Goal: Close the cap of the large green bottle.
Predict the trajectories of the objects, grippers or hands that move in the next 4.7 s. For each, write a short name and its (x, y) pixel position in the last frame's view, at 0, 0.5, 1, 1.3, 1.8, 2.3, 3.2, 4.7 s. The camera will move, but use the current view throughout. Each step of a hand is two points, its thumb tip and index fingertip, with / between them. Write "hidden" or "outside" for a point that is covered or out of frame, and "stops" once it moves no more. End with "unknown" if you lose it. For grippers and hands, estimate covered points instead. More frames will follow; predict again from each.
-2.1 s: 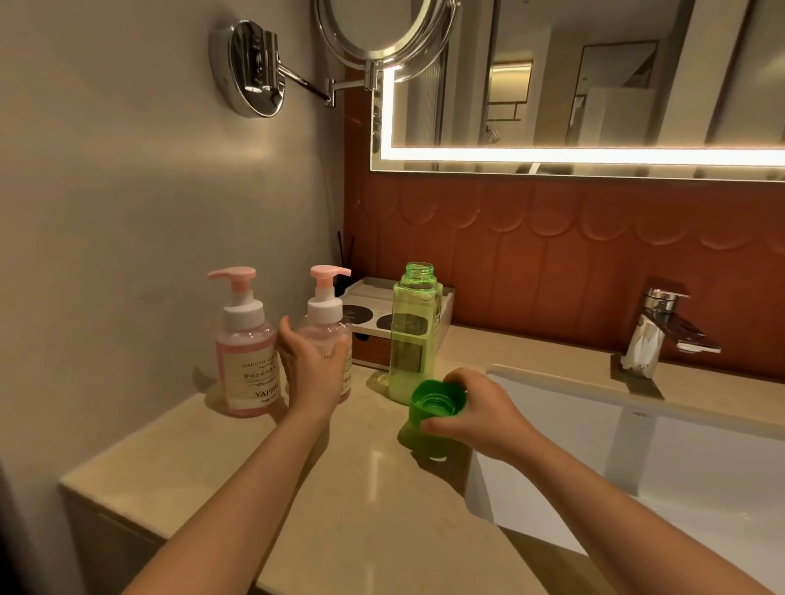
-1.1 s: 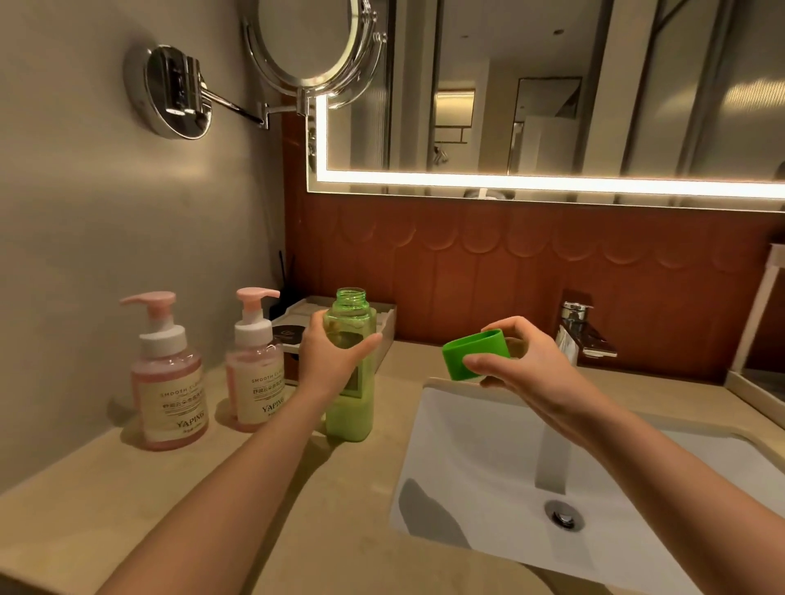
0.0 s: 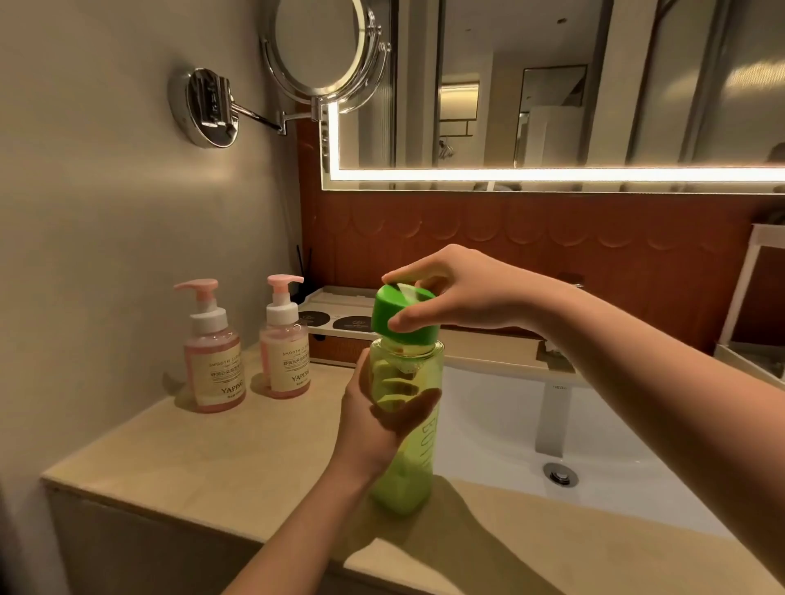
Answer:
translucent green bottle: (406, 424) (403, 428) (406, 429) (406, 431) (406, 436) (409, 431) (405, 433) (414, 446)
green bottle cap: (406, 313) (392, 319) (407, 324) (408, 326) (406, 325) (412, 325) (407, 300) (411, 350)
left hand: (447, 391)/(411, 353) (437, 394)/(403, 348) (441, 399)/(412, 355) (435, 422)/(418, 367) (408, 439)/(421, 384) (427, 413)/(418, 364) (417, 409)/(429, 374) (445, 424)/(421, 367)
right hand: (384, 313)/(373, 272) (347, 318)/(404, 296) (387, 324)/(365, 301) (397, 332)/(359, 295) (411, 329)/(367, 302) (395, 326)/(372, 299) (416, 311)/(371, 280) (337, 297)/(359, 304)

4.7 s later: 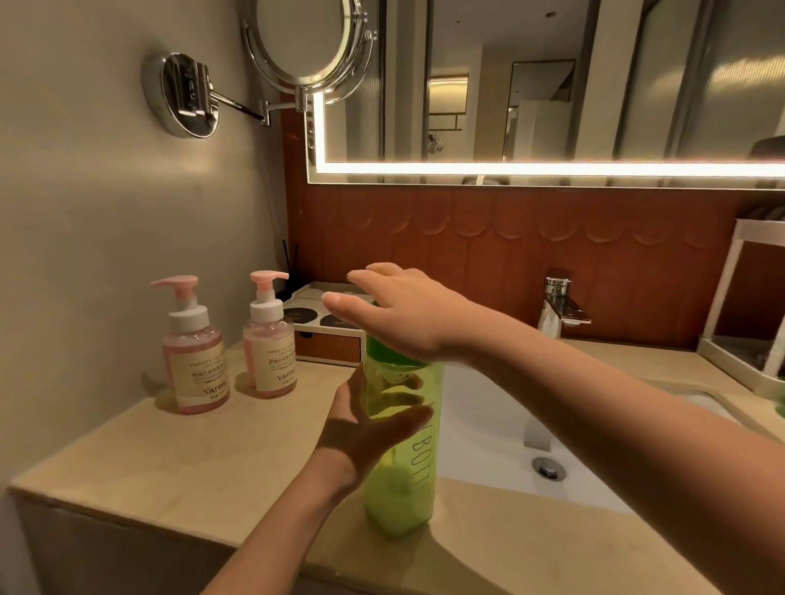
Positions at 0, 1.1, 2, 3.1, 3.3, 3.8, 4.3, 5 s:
translucent green bottle: (401, 447) (383, 438) (385, 455) (391, 464) (390, 466) (392, 465) (347, 398) (320, 331)
green bottle cap: (397, 348) (386, 302) (383, 349) (388, 355) (388, 349) (387, 350) (346, 309) (316, 270)
left hand: (432, 424)/(408, 365) (401, 432)/(415, 377) (429, 447)/(420, 377) (432, 439)/(421, 374) (416, 445)/(417, 378) (424, 434)/(405, 373) (373, 371)/(338, 330) (337, 331)/(307, 297)
right hand: (319, 295)/(343, 301) (403, 346)/(342, 279) (312, 294)/(320, 307) (330, 318)/(333, 287) (382, 358)/(341, 313) (355, 352)/(343, 310) (344, 332)/(339, 280) (318, 291)/(324, 249)

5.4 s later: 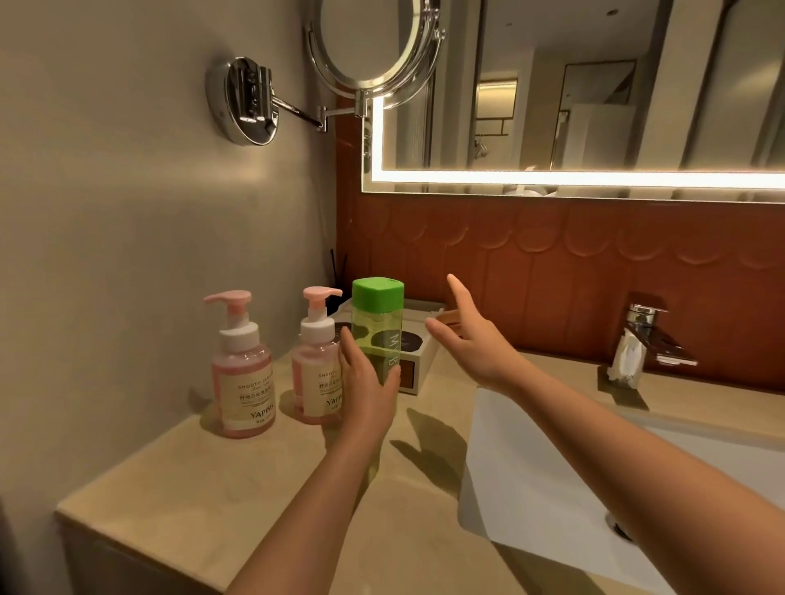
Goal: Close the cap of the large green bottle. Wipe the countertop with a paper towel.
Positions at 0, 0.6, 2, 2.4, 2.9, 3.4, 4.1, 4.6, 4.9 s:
left hand: (396, 362)/(339, 323) (549, 495)/(539, 461) outside outside outside outside outside outside outside/(573, 567)
right hand: (422, 317)/(449, 270) (622, 500)/(592, 476) outside outside outside outside outside outside outside/(582, 569)

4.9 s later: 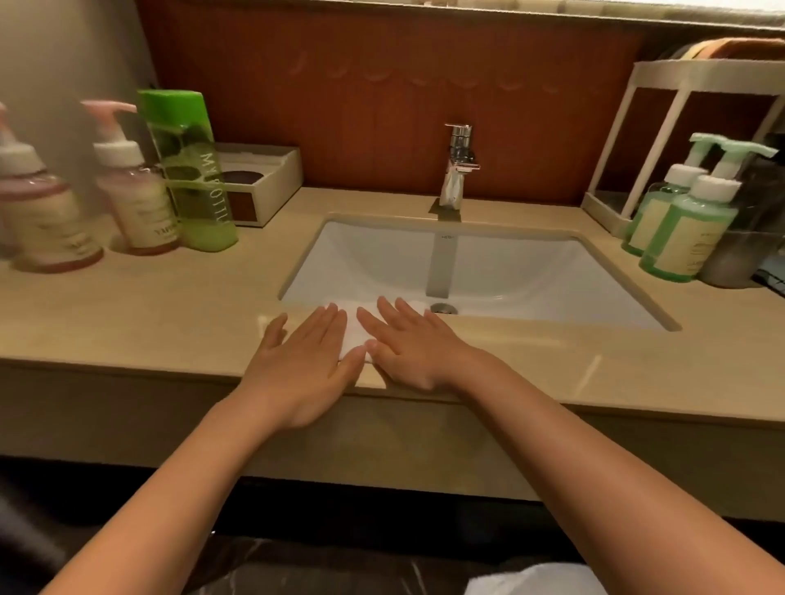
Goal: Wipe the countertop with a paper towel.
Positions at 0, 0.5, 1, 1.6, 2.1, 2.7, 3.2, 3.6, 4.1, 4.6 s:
white paper towel: (357, 332) (248, 363) (252, 336) (173, 275) (64, 303) (238, 350) (516, 383) outside outside outside
left hand: (361, 341)/(347, 300) (245, 380)/(226, 327) (248, 352)/(242, 309) (154, 281)/(159, 259) (41, 315)/(46, 285) (235, 382)/(233, 313) (498, 416)/(523, 348) (765, 440)/(745, 448) outside outside
right hand: (366, 337)/(356, 302) (257, 374)/(239, 334) (259, 345)/(245, 309) (171, 282)/(172, 260) (63, 314)/(57, 285) (240, 379)/(232, 321) (548, 414)/(519, 356) outside outside outside

